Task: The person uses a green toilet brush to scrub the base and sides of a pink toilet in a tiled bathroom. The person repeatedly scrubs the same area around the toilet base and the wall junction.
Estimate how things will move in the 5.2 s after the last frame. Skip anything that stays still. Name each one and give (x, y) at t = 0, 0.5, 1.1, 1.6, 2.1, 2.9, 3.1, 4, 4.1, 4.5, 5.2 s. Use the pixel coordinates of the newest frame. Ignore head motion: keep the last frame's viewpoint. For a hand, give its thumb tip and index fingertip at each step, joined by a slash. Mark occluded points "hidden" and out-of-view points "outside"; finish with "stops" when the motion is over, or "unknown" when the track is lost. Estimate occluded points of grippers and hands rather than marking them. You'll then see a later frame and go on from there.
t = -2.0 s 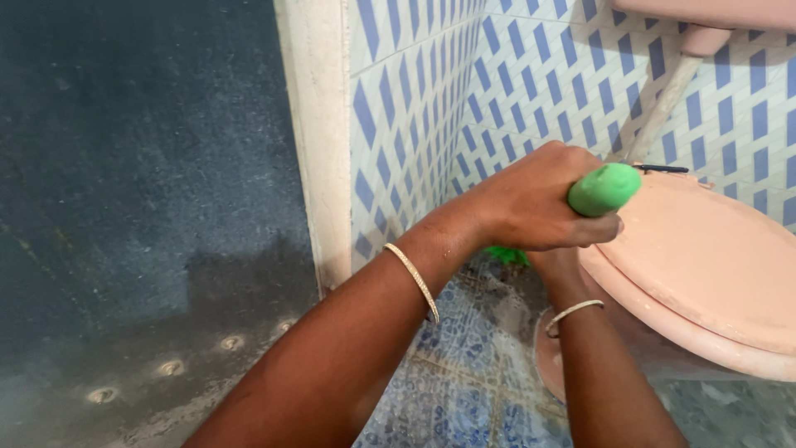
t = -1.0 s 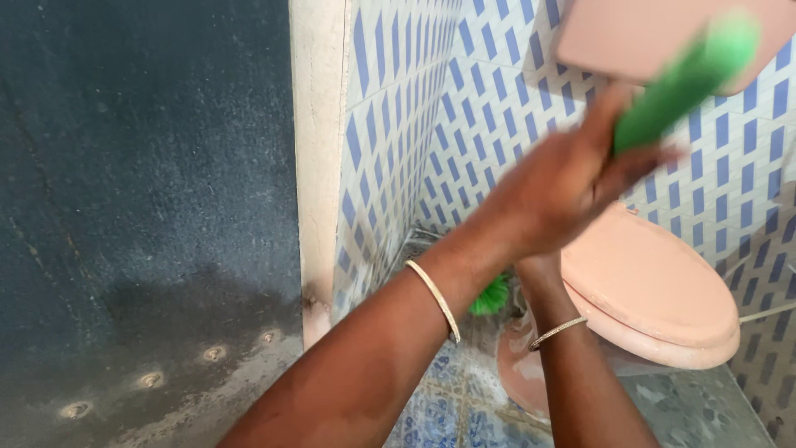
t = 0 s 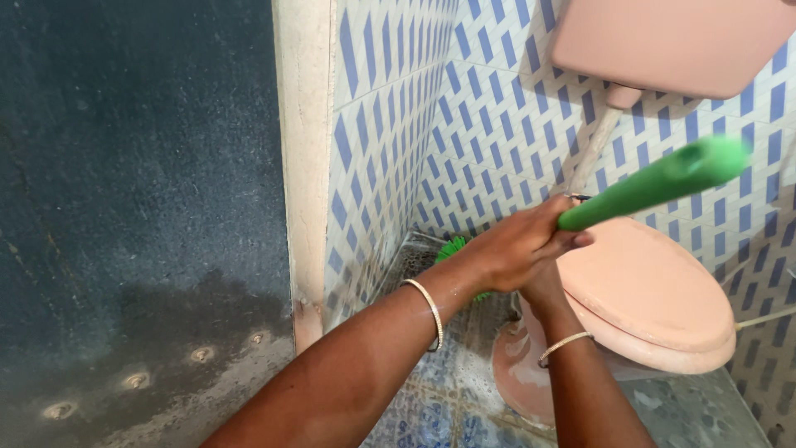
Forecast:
green long-handled toilet brush: (591, 213) (453, 201) (457, 211) (645, 135) (594, 116) (498, 233) (466, 194) (490, 215) (486, 210) (485, 216) (575, 195)
left hand: (598, 233)/(577, 233) outside/(476, 20) outside/(467, 26) (637, 162)/(654, 135) (604, 141)/(589, 133) (602, 125)/(608, 110) outside/(506, 25) (608, 12)/(616, 28) outside/(603, 38) outside/(604, 37) (572, 213)/(575, 191)
right hand: (500, 243)/(511, 221) (434, 280)/(455, 285) (438, 329)/(453, 318) (471, 249)/(483, 236) (469, 219)/(471, 206) (463, 220)/(475, 231) (422, 225)/(452, 251) (446, 232)/(459, 246) (435, 233)/(452, 250) (432, 241)/(449, 257) (502, 230)/(515, 228)

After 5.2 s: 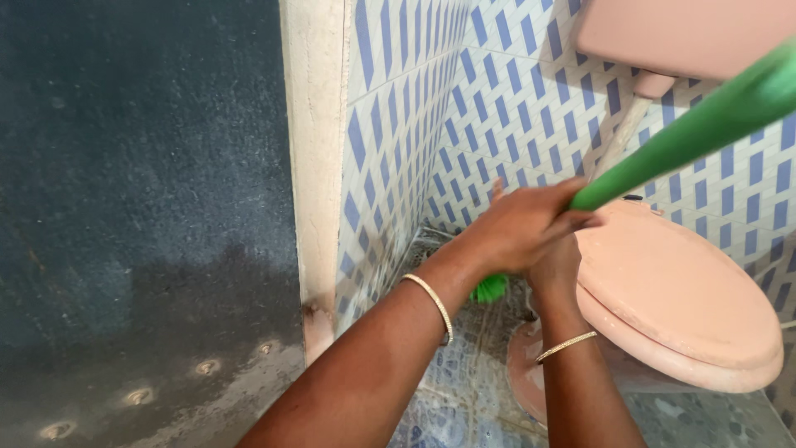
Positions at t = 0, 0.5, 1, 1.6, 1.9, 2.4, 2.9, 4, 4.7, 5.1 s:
green long-handled toilet brush: (597, 194) (576, 199) (440, 331) (705, 121) (464, 236) (479, 228) (640, 73) (453, 212) (653, 48) (649, 107)
left hand: (599, 216)/(600, 191) (573, 223)/(556, 207) (648, 60)/(639, 44) (737, 134)/(725, 100) (620, 8)/(622, 48) outside/(623, 34) (662, 94)/(660, 78) outside/(599, 14) (700, 79)/(684, 28) (677, 24)/(651, 38)
right hand: (516, 230)/(529, 227) (484, 230)/(488, 219) (432, 258)/(431, 242) (464, 266)/(476, 251) (418, 298)/(413, 297) (433, 234)/(427, 226) (463, 218)/(466, 206) (398, 219)/(411, 256) (455, 229)/(458, 227) (455, 237)/(464, 238)

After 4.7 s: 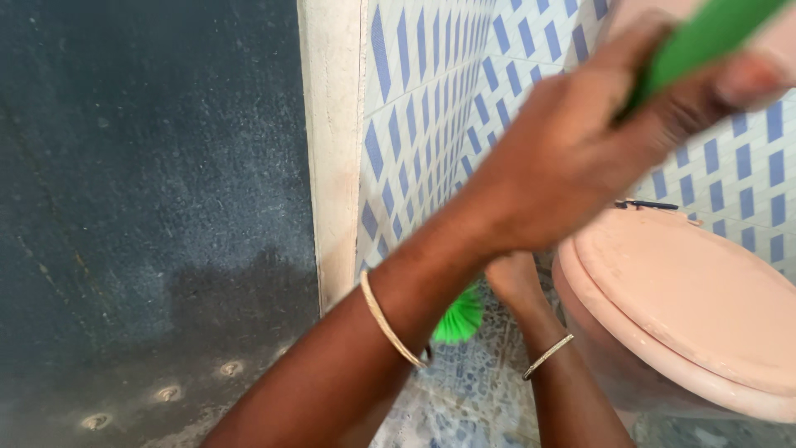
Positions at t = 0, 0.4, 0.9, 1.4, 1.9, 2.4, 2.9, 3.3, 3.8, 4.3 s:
green long-handled toilet brush: (672, 65) (673, 122) (637, 210) (513, 207) (471, 183) outside outside (557, 196) (538, 217) (597, 147)
left hand: (695, 104)/(693, 50) (675, 51)/(661, 60) (705, 186)/(667, 232) outside/(557, 52) outside outside outside/(776, 26) outside outside (614, 168)/(593, 168)
right hand: (475, 241)/(479, 240) (477, 249)/(486, 250) (486, 248)/(499, 250) (482, 253)/(500, 273) (421, 273)/(454, 304) (495, 256)/(502, 259) (480, 254)/(487, 253) (484, 236)/(481, 236) (486, 233)/(486, 241) (480, 250)/(488, 238)

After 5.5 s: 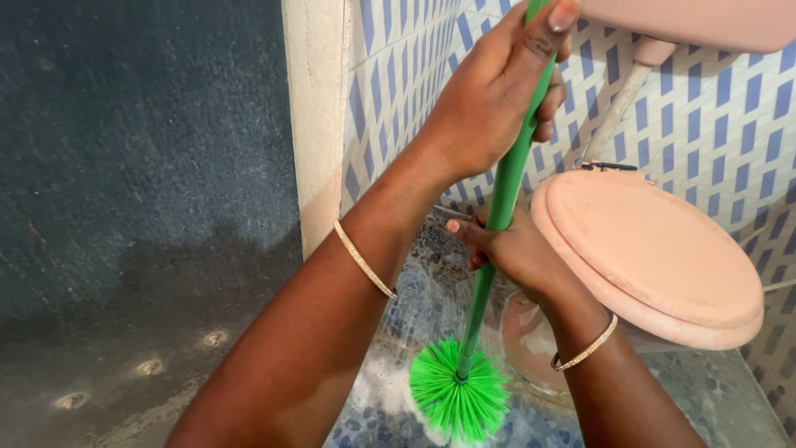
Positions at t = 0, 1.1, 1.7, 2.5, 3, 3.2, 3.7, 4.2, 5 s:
green long-handled toilet brush: (505, 197) (487, 235) (430, 203) (498, 227) (485, 193) (440, 203) (434, 199) (469, 227) (486, 178)
left hand: (550, 31)/(575, 43) (608, 139)/(607, 152) outside/(497, 39) (622, 103)/(612, 82) outside/(541, 2) unknown
right hand: (450, 224)/(477, 245) (451, 243)/(460, 246) (371, 294)/(397, 304) (471, 249)/(476, 245) (470, 289)/(462, 275) (447, 336)/(434, 317) (396, 284)/(397, 270) (449, 234)/(458, 224) (454, 280)/(455, 264)

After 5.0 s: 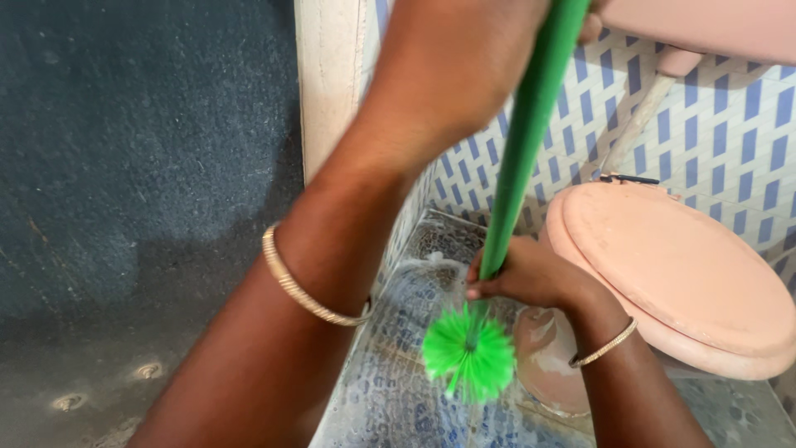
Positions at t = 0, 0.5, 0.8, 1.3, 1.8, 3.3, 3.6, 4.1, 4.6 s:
green long-handled toilet brush: (510, 193) (535, 200) (574, 142) (503, 173) (599, 119) (603, 154) (484, 208) (595, 92) (633, 1)
left hand: outside (641, 45)/(651, 63) (583, 157)/(584, 139) (526, 83)/(502, 46) (632, 132)/(627, 164) (663, 177)/(627, 164) outside (669, 103)/(616, 127) (787, 17)/(651, 76)
right hand: (469, 298)/(469, 280) (469, 261)/(479, 261) (525, 216)/(540, 204) (499, 237)/(541, 204) (522, 194)/(533, 192) (487, 223)/(494, 197) (445, 248)/(463, 212) (470, 212)/(477, 199) (467, 223)/(466, 208)

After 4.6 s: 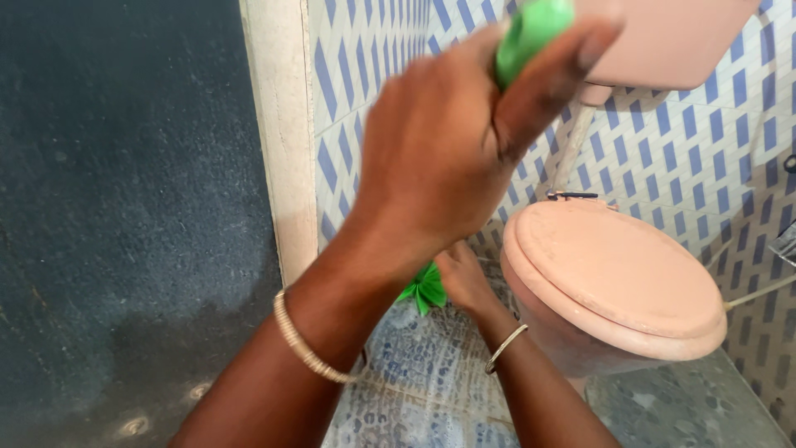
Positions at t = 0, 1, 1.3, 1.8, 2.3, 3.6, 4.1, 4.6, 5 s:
green long-handled toilet brush: (525, 47) (532, 190) (593, 203) (609, 174) (574, 249) (566, 282) (559, 199) (453, 203) (485, 225)
left hand: (564, 94)/(529, 117) (563, 216)/(543, 210) (629, 242)/(581, 228) (585, 179)/(566, 144) (619, 296)/(609, 203) (574, 305)/(566, 292) (585, 227)/(566, 227) (469, 57)/(488, 113) (544, 114)/(536, 172)
right hand: (432, 241)/(430, 228) (450, 245)/(453, 223) (474, 249)/(479, 222) (534, 168)/(521, 170) (518, 234)/(497, 208) (494, 255)/(489, 238) (471, 250)/(476, 234) (421, 253)/(426, 270) (443, 271)/(455, 289)

